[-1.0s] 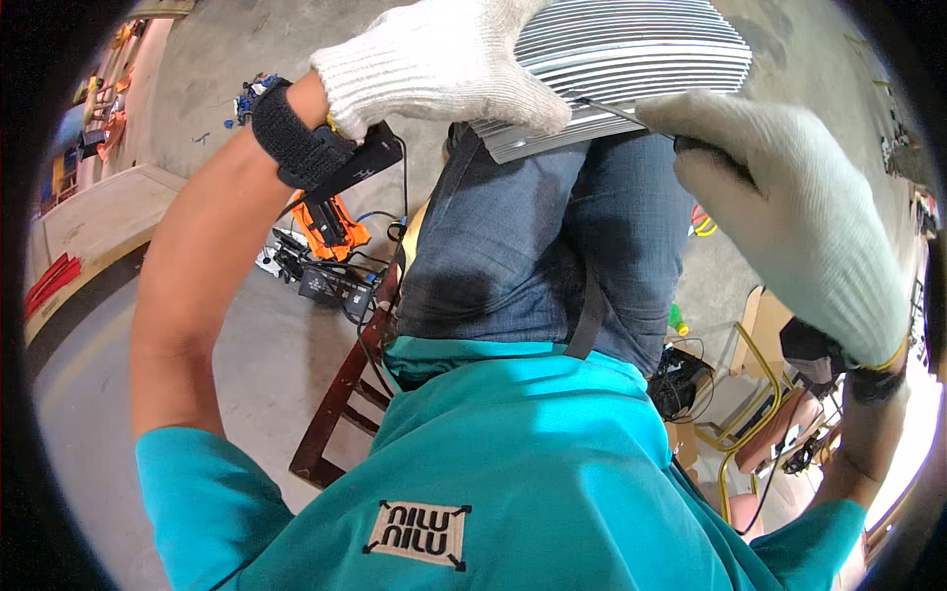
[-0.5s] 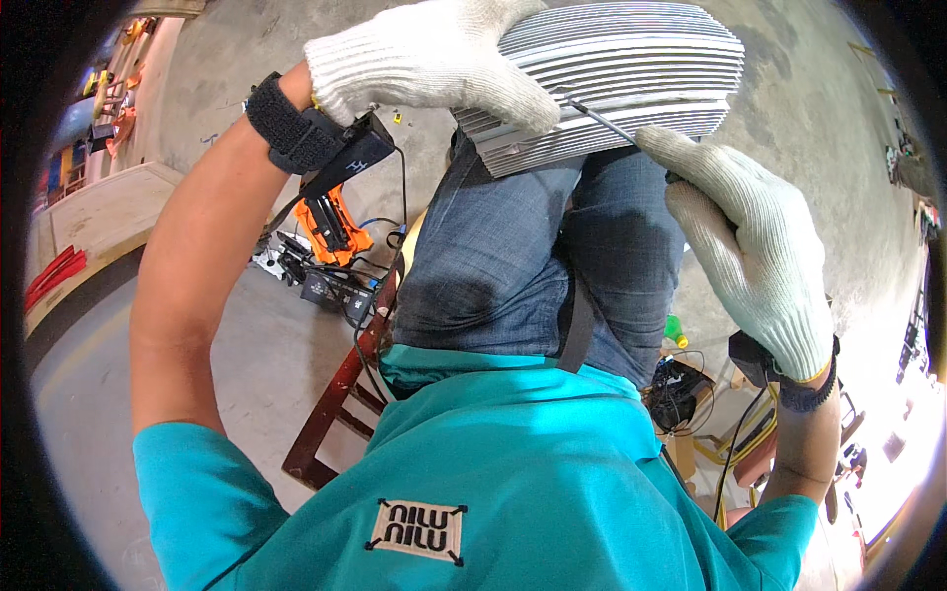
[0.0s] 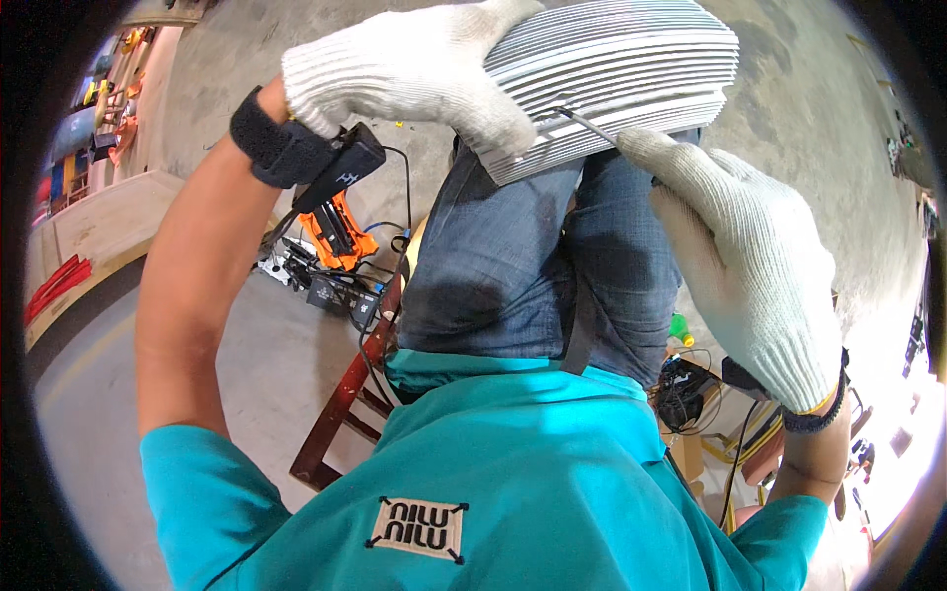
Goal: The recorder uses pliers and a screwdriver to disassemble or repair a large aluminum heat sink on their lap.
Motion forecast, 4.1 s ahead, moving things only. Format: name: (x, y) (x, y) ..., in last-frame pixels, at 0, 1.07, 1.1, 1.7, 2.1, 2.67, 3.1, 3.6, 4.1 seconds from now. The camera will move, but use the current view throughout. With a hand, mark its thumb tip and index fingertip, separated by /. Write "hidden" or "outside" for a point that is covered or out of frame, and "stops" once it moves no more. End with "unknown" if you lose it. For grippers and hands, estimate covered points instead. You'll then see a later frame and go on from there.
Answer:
thin metal screwdriver: (618, 145) (622, 141) (623, 141) (633, 131) (656, 154) (642, 135) (642, 128) (644, 133) (633, 131)
left hand: (568, 166)/(557, 30) (592, 165)/(549, 37) (589, 168)/(547, 38) (582, 175)/(543, 38) (572, 139)/(543, 48) (543, 134)/(534, 46) (566, 140)/(554, 42) (561, 132)/(555, 41) (547, 129)/(556, 46)
right hand: (679, 199)/(644, 148) (678, 184)/(635, 134) (679, 181)/(634, 133) (692, 156)/(649, 123) (707, 204)/(677, 150) (692, 179)/(660, 130) (701, 165)/(664, 124) (709, 170)/(665, 127) (691, 166)/(650, 121)

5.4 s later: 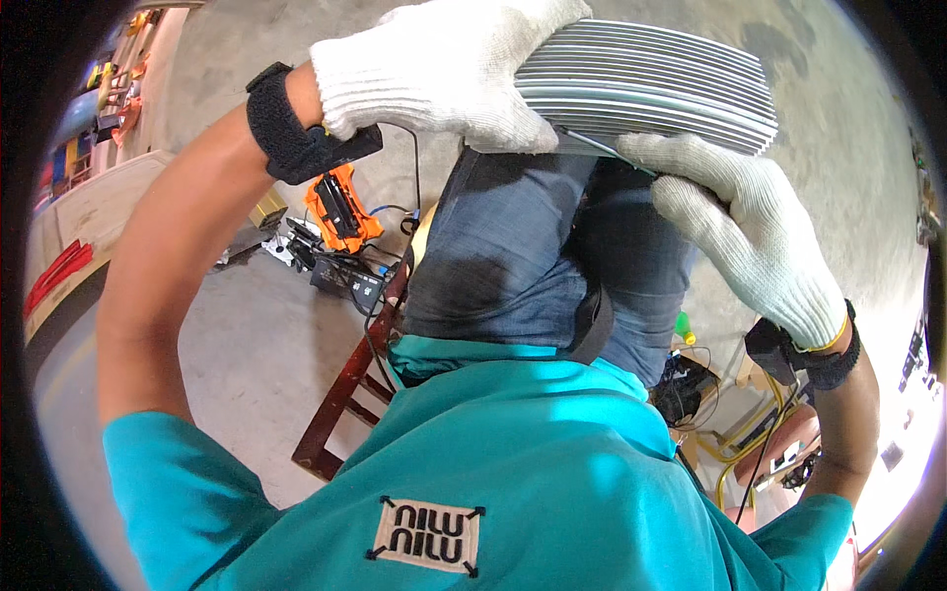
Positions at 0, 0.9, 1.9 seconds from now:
finned aluminum heat sink: (629, 86) (619, 79) (605, 63)
thin metal screwdriver: (626, 160) (638, 140) (609, 136)
left hand: (549, 129)/(573, 18) (563, 141)/(542, 31) (546, 106)/(519, 22)
right hand: (661, 190)/(625, 142) (688, 191)/(651, 135) (648, 186)/(620, 129)

